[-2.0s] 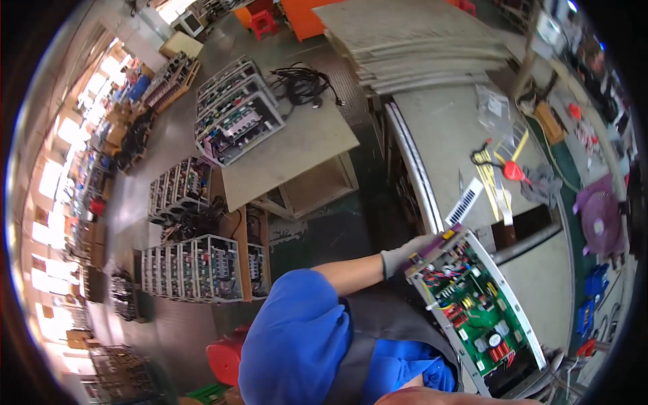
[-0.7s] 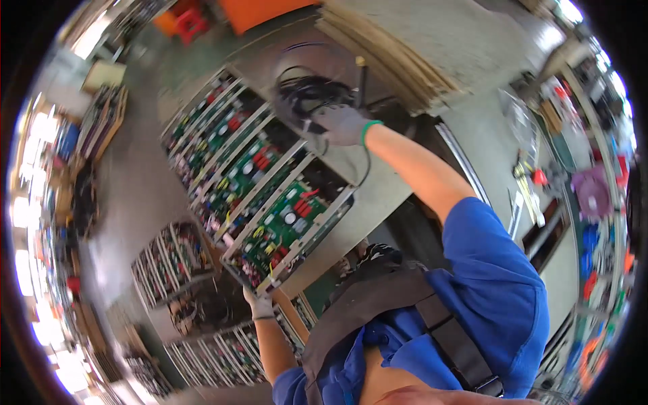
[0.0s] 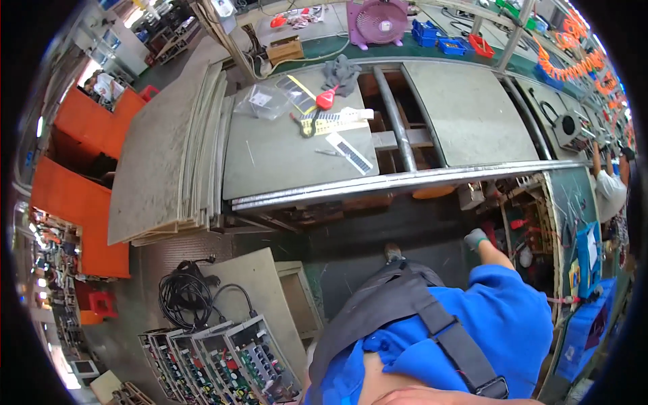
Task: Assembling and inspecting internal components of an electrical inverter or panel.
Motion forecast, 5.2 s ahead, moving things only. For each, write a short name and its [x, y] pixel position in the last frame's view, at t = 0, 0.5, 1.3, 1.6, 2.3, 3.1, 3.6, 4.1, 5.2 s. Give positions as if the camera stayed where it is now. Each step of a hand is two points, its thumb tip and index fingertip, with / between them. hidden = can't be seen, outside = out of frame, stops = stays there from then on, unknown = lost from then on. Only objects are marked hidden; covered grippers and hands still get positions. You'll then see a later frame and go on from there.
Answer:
red squeeze bottle: [325, 100] [325, 100] [347, 69] [402, 75] [439, 66] [432, 67] [468, 127] stops
red squeeze bottle: hidden hidden outside outside outside outside outside outside [357, 28]
pink pointed nozzle cap: [334, 90] [334, 90] [335, 48] [387, 53] [426, 39] [430, 49] [470, 119] [472, 117] [476, 117]
pink pointed nozzle cap: hidden hidden hidden hidden outside outside outside outside [359, 24]
left hand: [311, 335]/[311, 331] [325, 140]/[314, 132] [349, 72]/[343, 70] [403, 81]/[387, 75] [432, 56]/[429, 62] [417, 60]/[411, 57] [351, 0]/[349, 2] outside [357, 42]/[340, 27]
right hand: [463, 239]/[466, 239] [417, 199]/[417, 197] [398, 105]/[392, 101] [408, 88]/[390, 83] [443, 77]/[417, 82] [424, 75]/[422, 74] [459, 130]/[467, 125] [459, 130]/[468, 125] [460, 126]/[473, 126]

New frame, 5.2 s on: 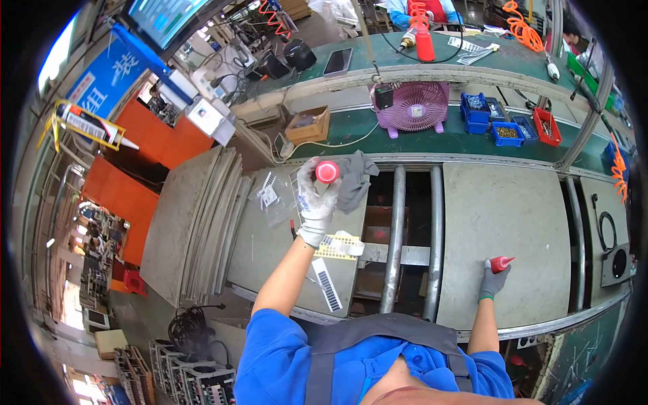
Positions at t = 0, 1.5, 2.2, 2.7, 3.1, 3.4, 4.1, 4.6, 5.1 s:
red squeeze bottle: [497, 265] [494, 267] [494, 267] [494, 267] [494, 267] [494, 267] [464, 318] [439, 319] [439, 327]
red squeeze bottle: [327, 172] [443, 312] [461, 306] [456, 302] [486, 298] stops
pink pointed nozzle cap: [507, 260] [505, 262] [505, 262] [505, 262] [505, 262] [505, 262] [469, 282] [442, 290] [443, 283]
pink pointed nozzle cap: [326, 169] [449, 277] [462, 276] [470, 271] [471, 252] [481, 252] stops
left hand: [337, 181]/[313, 162] [446, 305]/[456, 293] [464, 298]/[465, 282] [467, 277]/[459, 281] [471, 263]/[461, 258] [488, 268]/[494, 246] [466, 301]/[474, 287] [444, 313]/[449, 297] [432, 296]/[436, 295]
right hand: [487, 262]/[505, 260] [417, 318]/[422, 302] [441, 306]/[454, 297] [443, 305]/[454, 300] [472, 295]/[488, 293] [473, 305]/[497, 297] [447, 321]/[446, 303] [414, 325]/[419, 310] [424, 331]/[421, 322]

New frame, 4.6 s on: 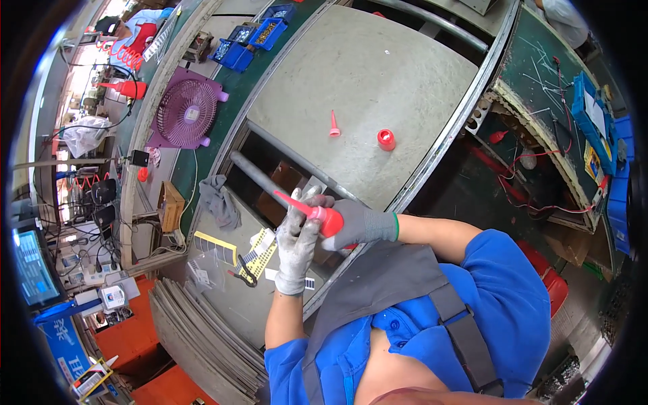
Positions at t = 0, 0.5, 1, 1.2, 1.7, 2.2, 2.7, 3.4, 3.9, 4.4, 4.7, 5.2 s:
red squeeze bottle: [332, 223] [340, 228] [310, 195] [316, 188] [320, 174] [379, 74] [393, 106] stops
red squeeze bottle: [387, 140] [387, 140] [387, 140] [387, 140] [387, 140] [387, 140] [387, 140] [363, 153] [355, 182] [333, 203] [339, 209] [325, 192]
pink pointed nozzle cap: [300, 206] [300, 198] [300, 191] [300, 188] [302, 178] [314, 171] [373, 143] [353, 145] [337, 171] [319, 204] [308, 198] [288, 188]
left hand: [320, 219]/[319, 199] [308, 215]/[308, 211] [302, 207]/[288, 181] [306, 203]/[298, 183] [314, 190]/[306, 172] [321, 182]/[312, 164] [376, 154]/[367, 142] [352, 160]/[342, 156] [324, 191]/[329, 173] [321, 217]/[316, 204] [312, 221]/[318, 199] [303, 197]/[289, 184]
right hand: [326, 247]/[322, 231] [329, 246]/[327, 240] [315, 204]/[314, 183] [319, 197]/[320, 179] [320, 185]/[322, 163] [364, 84]/[373, 67] [399, 153]/[409, 130] [364, 162]/[363, 144] [351, 202]/[343, 192] [339, 211]/[331, 189] [338, 227]/[341, 217] [318, 210]/[323, 188]

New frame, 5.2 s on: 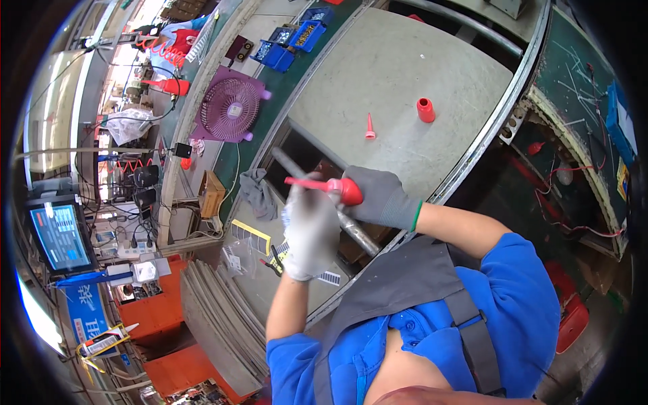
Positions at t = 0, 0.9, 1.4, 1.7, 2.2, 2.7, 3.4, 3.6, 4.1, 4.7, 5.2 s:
red squeeze bottle: [426, 110] [426, 110] [426, 110] [426, 110] [426, 110] [417, 114] [294, 187] [280, 217] [254, 273] [227, 279] [221, 286]
red squeeze bottle: [349, 191] [336, 177] [315, 153] [315, 154] [386, 155] [396, 153] stops
pink pointed nozzle cap: [314, 184] [286, 166] [250, 156] [257, 160] [372, 153] [389, 147] stops
pink pointed nozzle cap: [370, 128] [370, 128] [370, 128] [370, 128] [370, 128] [370, 128] [250, 168] [245, 206] [222, 250] [201, 271] [195, 276]
left hand: [329, 194]/[317, 181] [311, 165]/[313, 161] [274, 141]/[296, 153] [289, 144]/[286, 163] [391, 161]/[375, 160] [369, 139]/[355, 132] [247, 180]/[258, 162] [256, 215]/[254, 202] [235, 260]/[230, 253] [209, 272]/[207, 264] [203, 269]/[206, 260]
right hand: [343, 208]/[350, 187] [332, 196]/[335, 163] [315, 171]/[315, 133] [324, 129]/[320, 144] [430, 137]/[448, 120] [406, 120]/[415, 102] [291, 207]/[302, 183] [283, 236]/[286, 209] [258, 283]/[256, 259] [240, 284]/[219, 261] [233, 288]/[204, 282]

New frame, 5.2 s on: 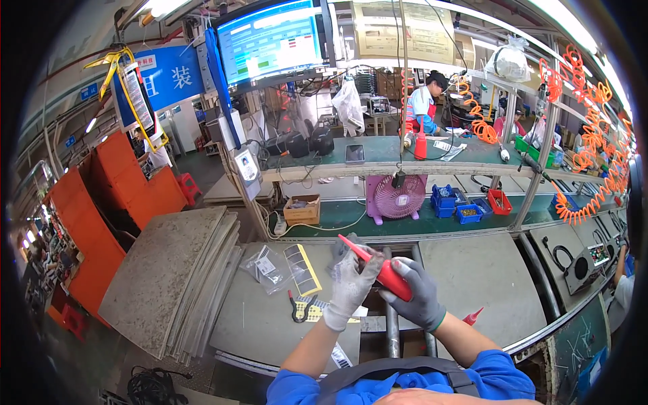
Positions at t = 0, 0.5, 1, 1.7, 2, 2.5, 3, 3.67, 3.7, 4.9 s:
red squeeze bottle: [393, 280] [397, 291] [378, 289] [383, 274] [384, 287] [365, 167] [370, 137] hidden hidden [394, 146]
red squeeze bottle: [470, 320] [470, 320] [470, 320] [470, 320] [470, 320] [470, 320] [470, 320] [444, 323] [436, 327] [280, 341]
pink pointed nozzle cap: [479, 312] [479, 312] [479, 312] [479, 312] [479, 312] [479, 312] [473, 308] [464, 303] [456, 305] [285, 327]
pink pointed nozzle cap: [355, 248] [367, 254] [364, 262] [364, 246] [367, 258] [359, 144] hidden hidden hidden [393, 128]
left hand: [377, 253]/[375, 252] [388, 261]/[385, 265] [384, 270]/[373, 272] [374, 248]/[377, 261] [380, 274]/[376, 275] [364, 164]/[351, 156] [365, 139]/[363, 138] [411, 344]/[403, 332] [417, 347]/[408, 332] [283, 343]/[265, 341]
right hand: [383, 291]/[394, 263] [411, 279]/[382, 288] [369, 307]/[369, 293] [372, 294]/[382, 275] [374, 310]/[370, 297] [405, 347]/[406, 344] [441, 361]/[441, 366] [440, 323]/[441, 322] [430, 327]/[430, 325] [427, 367]/[442, 357]

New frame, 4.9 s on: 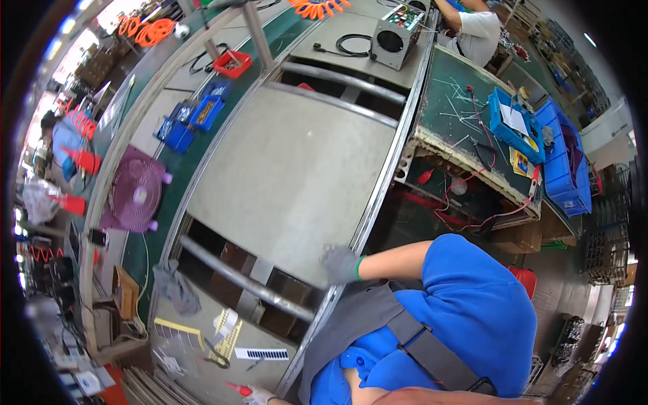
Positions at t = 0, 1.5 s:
red squeeze bottle: [246, 392] [239, 374]
pink pointed nozzle cap: [233, 386] [222, 364]
grey square pallet board: [294, 182] [268, 209]
left hand: [249, 384]/[246, 395] [292, 281]/[270, 296]
right hand: [327, 286]/[327, 259] [339, 178]/[329, 153]

